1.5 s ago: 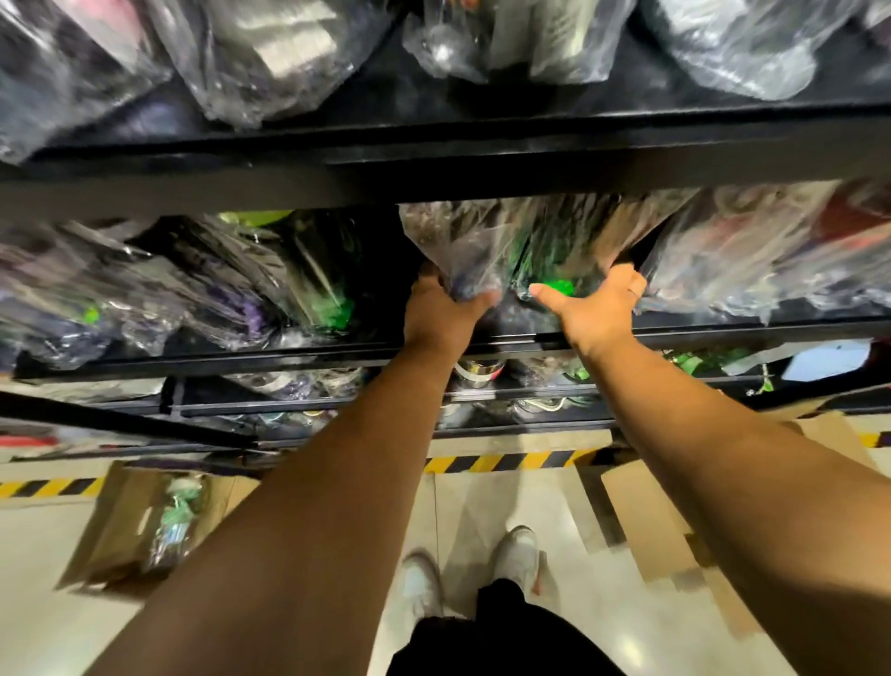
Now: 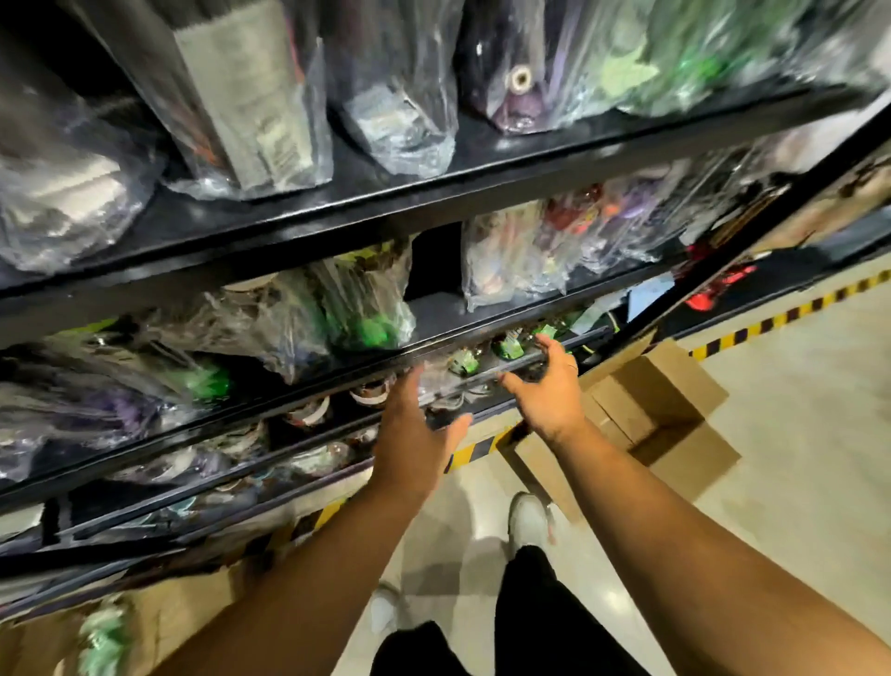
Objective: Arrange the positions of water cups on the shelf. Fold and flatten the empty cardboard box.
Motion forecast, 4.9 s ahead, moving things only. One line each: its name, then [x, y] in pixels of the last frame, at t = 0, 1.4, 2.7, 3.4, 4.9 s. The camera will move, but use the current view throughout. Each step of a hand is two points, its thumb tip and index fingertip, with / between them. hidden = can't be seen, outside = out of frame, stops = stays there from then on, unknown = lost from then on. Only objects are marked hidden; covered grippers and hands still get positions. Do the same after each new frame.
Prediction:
wrapped clear bottle with cream lid: [501, 255] [459, 259] [481, 254] [481, 254] hidden
wrapped bottle with coral red lid: [568, 234] [540, 236] [534, 232] [534, 232] hidden
wrapped smoky clear bottle with black lettering: [682, 206] [682, 206] [682, 185] [688, 189] hidden
left hand: [469, 413]/[418, 363] [480, 305]/[454, 289] [625, 240]/[587, 249] [627, 248]/[572, 248] [759, 420]/[723, 382]
right hand: [498, 372]/[534, 337] [512, 291]/[530, 258] [618, 232]/[640, 215] [620, 242]/[640, 217] [776, 418]/[790, 392]

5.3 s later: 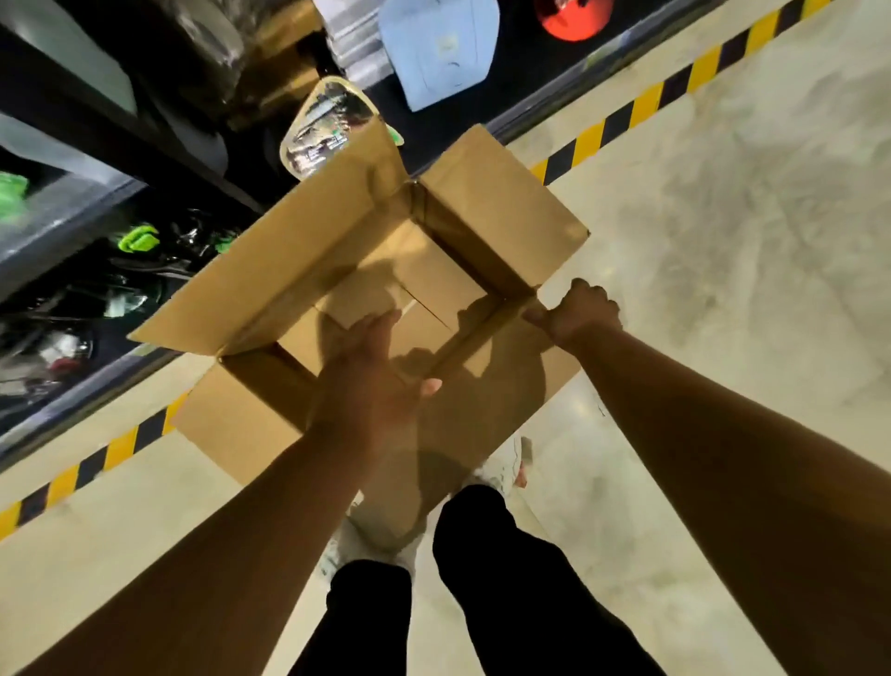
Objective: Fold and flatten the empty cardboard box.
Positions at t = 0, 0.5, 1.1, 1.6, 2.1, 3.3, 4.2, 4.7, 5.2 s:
brown cardboard box with green print: [383, 328] [378, 309] [332, 367] [273, 393] [228, 429] [199, 488] [200, 497] [203, 502] [176, 525]
left hand: [441, 374]/[398, 303] [487, 365]/[450, 312] [434, 261]/[381, 261] [89, 534]/[87, 502] outside [304, 480]/[194, 428] [296, 506]/[247, 461] [278, 498]/[219, 456] [348, 445]/[260, 415]
right hand: [521, 303]/[564, 294] [529, 262]/[553, 264] [453, 374]/[462, 364] [212, 605]/[211, 554] [295, 455]/[325, 367] [397, 519]/[414, 480] [302, 439]/[321, 452] [376, 457]/[384, 431] [350, 522]/[352, 498]

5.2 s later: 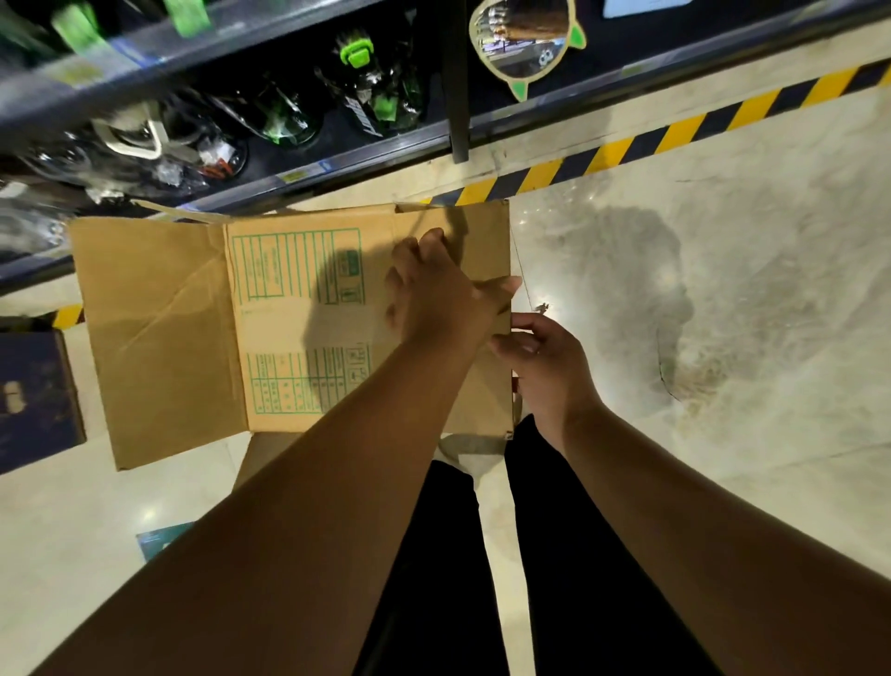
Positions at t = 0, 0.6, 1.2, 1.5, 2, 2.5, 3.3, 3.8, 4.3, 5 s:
brown cardboard box with green print: [306, 321] [294, 334] [305, 326] [326, 310] [338, 321] [350, 342] [352, 335] [351, 324] [394, 311] [411, 293]
left hand: [514, 275]/[437, 231] [405, 285]/[378, 241] [171, 288]/[200, 254] [98, 276]/[123, 249] [195, 320]/[169, 274] [240, 363]/[208, 327] [255, 389]/[249, 366] [216, 358]/[223, 350] [245, 313]/[263, 320] [278, 264]/[244, 281]
right hand: [488, 343]/[492, 326] [454, 331]/[457, 324] [472, 337]/[487, 332] [506, 357]/[535, 332] [467, 375]/[471, 363] [451, 334]/[482, 303] [459, 312]/[472, 271] [523, 283]/[513, 267] [562, 295]/[566, 287] [575, 327]/[572, 292]

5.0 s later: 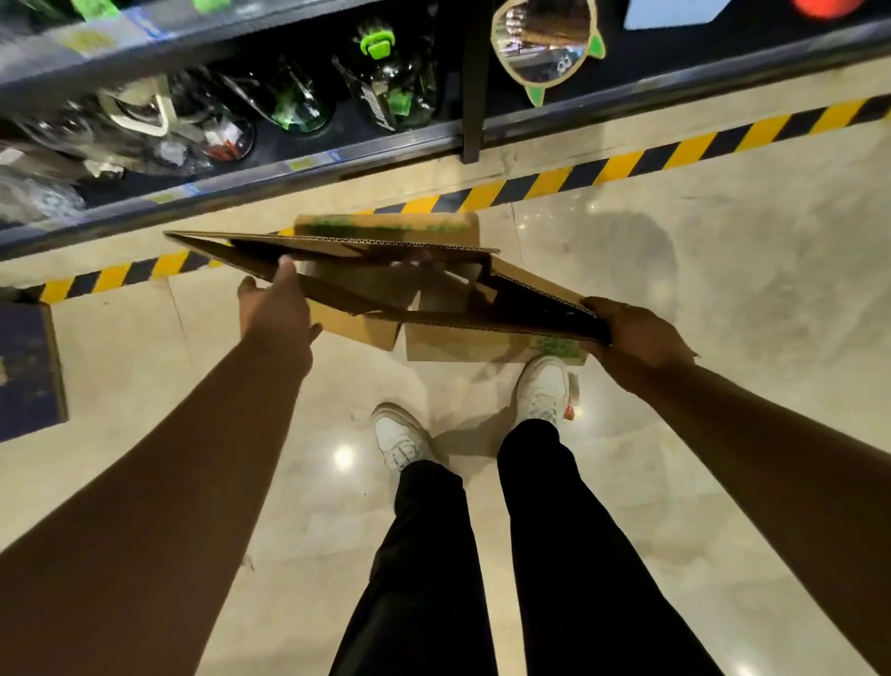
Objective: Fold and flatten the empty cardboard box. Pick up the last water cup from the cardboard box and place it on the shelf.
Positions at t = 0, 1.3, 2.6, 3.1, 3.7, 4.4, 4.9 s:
brown cardboard box with green print: [418, 293] [371, 320] [286, 277] [280, 223] [294, 238] [310, 234] [310, 234]
left hand: [285, 254]/[248, 269] [132, 331]/[132, 318] outside outside outside outside outside
right hand: [580, 337]/[578, 302] [374, 301]/[378, 276] outside/[3, 199] [8, 158]/[31, 156] [42, 210]/[43, 163] outside outside

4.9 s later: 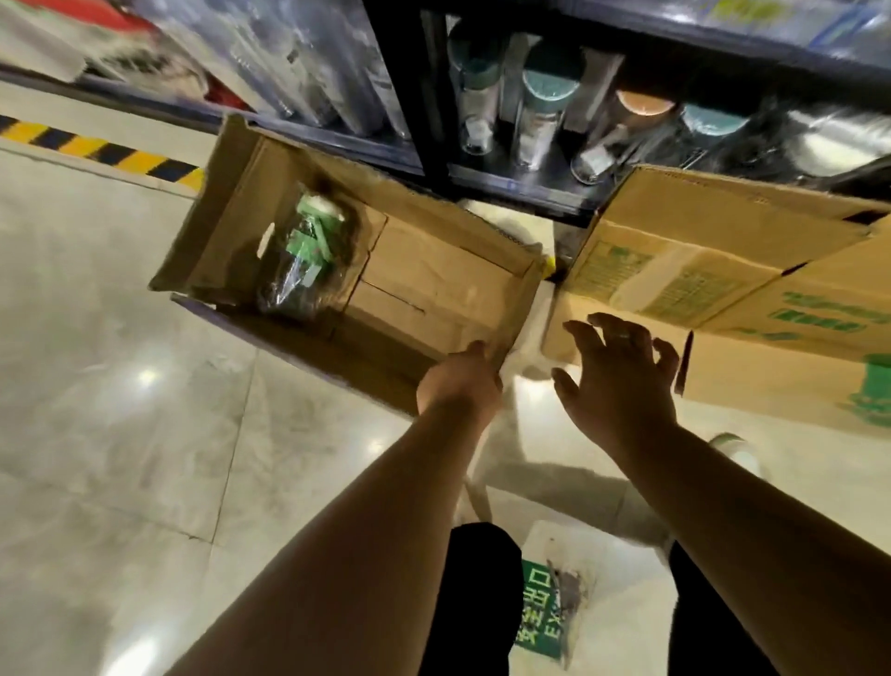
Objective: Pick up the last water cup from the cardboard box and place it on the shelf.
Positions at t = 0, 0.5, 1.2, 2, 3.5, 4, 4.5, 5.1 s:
wrapped clear bottle with mint green lid and handle: [305, 256] [305, 256] [311, 242] [336, 258] hidden hidden hidden hidden
left hand: [496, 368]/[485, 352] [364, 324]/[342, 281] [324, 268]/[275, 232] [343, 278]/[325, 246] unknown
right hand: [558, 371]/[573, 322] [452, 334]/[466, 287] [384, 279]/[397, 245] [362, 260]/[387, 248] unknown

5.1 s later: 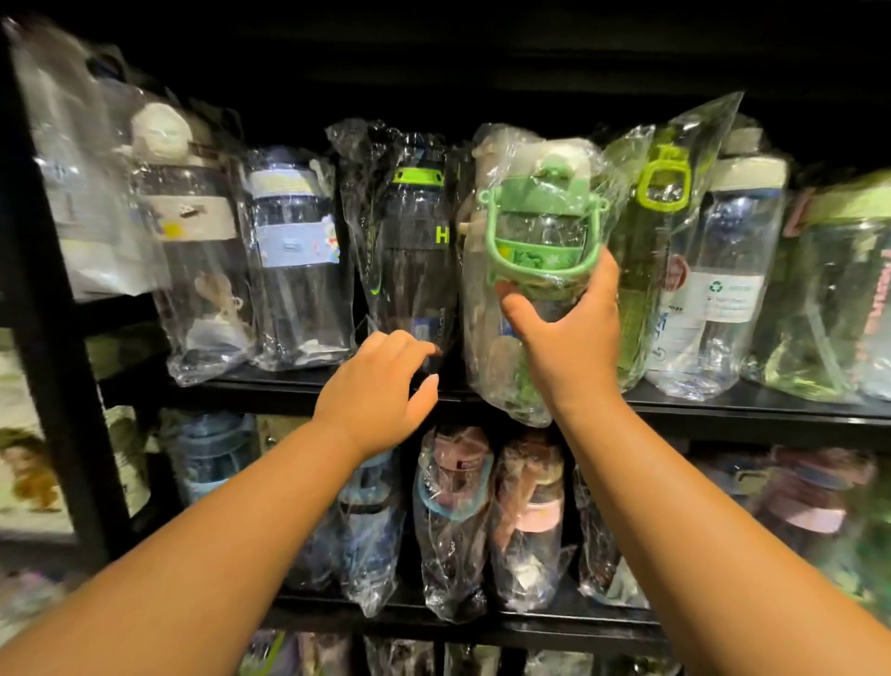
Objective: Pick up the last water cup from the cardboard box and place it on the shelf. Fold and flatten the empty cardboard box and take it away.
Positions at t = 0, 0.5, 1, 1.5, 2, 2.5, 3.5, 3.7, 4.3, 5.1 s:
wrapped clear bottle with mint green lid and handle: [540, 272] [525, 272] [515, 268] [500, 268] [503, 270] hidden hidden hidden hidden hidden
wrapped clear bottle with beige lid and handle: [490, 237] [482, 216] [478, 206] [469, 205] [470, 211] hidden hidden hidden hidden hidden
left hand: [434, 377]/[428, 357] [432, 373]/[430, 338] [431, 373]/[430, 342] [432, 374]/[431, 344] [418, 438]/[409, 394] outside outside outside outside outside
right hand: [501, 286]/[578, 240] [494, 280]/[576, 239] [479, 274]/[563, 237] [461, 276]/[548, 237] [450, 394]/[510, 335] outside/[377, 638] outside outside outside outside

